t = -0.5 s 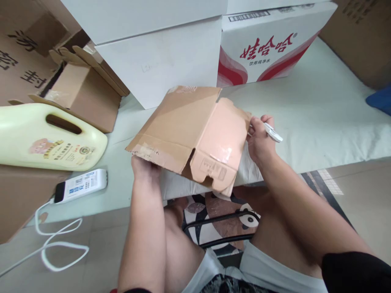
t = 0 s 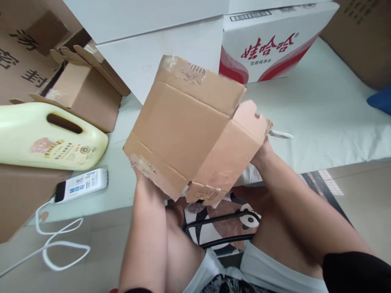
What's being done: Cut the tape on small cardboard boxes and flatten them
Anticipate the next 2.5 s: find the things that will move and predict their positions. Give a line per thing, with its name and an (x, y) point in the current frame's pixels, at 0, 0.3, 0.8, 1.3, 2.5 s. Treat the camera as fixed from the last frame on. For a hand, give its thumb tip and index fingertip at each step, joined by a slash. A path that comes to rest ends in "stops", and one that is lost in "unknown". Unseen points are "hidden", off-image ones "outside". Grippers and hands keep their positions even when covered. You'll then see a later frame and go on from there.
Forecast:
small brown cardboard box: (195, 133) (193, 132) (189, 126) (194, 126) (196, 140)
right hand: (256, 113)/(239, 120) (258, 113)/(234, 115) (242, 121)/(236, 122) (244, 124)/(247, 120) unknown

